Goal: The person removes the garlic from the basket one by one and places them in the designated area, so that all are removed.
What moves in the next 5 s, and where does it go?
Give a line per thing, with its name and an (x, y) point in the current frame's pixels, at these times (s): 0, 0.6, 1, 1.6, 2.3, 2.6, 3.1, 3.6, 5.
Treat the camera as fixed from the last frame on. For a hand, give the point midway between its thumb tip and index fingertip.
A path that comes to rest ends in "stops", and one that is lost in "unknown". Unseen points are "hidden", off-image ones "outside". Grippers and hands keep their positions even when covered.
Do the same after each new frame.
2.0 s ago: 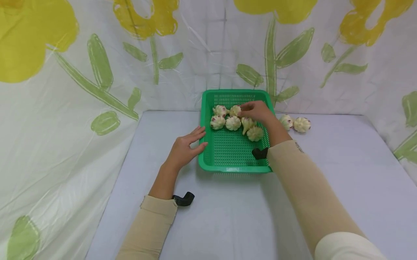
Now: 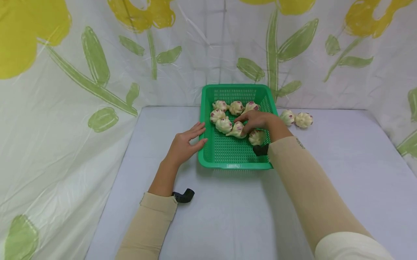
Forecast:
white garlic bulb with purple marks: (238, 130) (237, 129) (236, 129) (236, 129) (235, 129) (234, 127) (235, 120) (235, 114) (275, 81)
right hand: (235, 128) (235, 127) (234, 127) (234, 127) (233, 126) (232, 125) (234, 117) (233, 111) (274, 79)

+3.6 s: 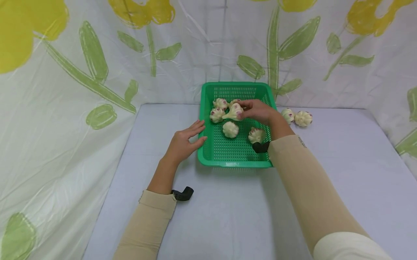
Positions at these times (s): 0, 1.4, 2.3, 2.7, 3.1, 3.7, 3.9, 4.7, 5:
white garlic bulb with purple marks: (235, 112) (275, 80) (324, 103) (328, 112) (325, 121) stops
right hand: (233, 110) (275, 78) (320, 100) (322, 110) (321, 118) stops

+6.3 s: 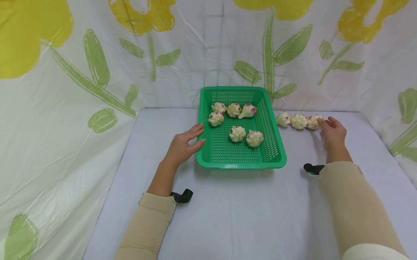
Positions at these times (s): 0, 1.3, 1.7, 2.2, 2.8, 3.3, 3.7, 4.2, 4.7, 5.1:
right hand: (322, 116) (275, 101) (252, 105) (234, 119) (232, 123) (232, 128) stops

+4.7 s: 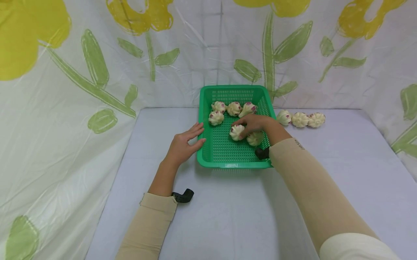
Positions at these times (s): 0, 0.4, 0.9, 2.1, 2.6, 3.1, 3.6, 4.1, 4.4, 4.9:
white garlic bulb with purple marks: (237, 132) (236, 130) (234, 127) (233, 121) (233, 113) (232, 110) (234, 108) (244, 99) (258, 98) (286, 103)
right hand: (232, 131) (231, 128) (230, 125) (230, 119) (229, 111) (228, 108) (229, 105) (238, 98) (252, 96) (280, 101)

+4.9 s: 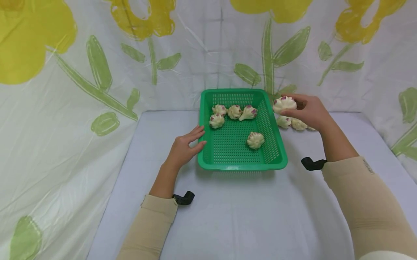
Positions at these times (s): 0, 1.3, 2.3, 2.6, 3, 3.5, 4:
white garlic bulb with purple marks: (285, 105) (295, 138) (293, 136) stops
right hand: (280, 104) (291, 135) unknown

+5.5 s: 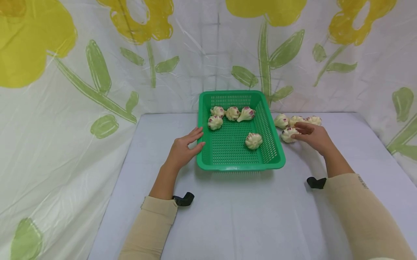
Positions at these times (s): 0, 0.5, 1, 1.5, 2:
right hand: (291, 129) (290, 116) (274, 107) (259, 107) unknown

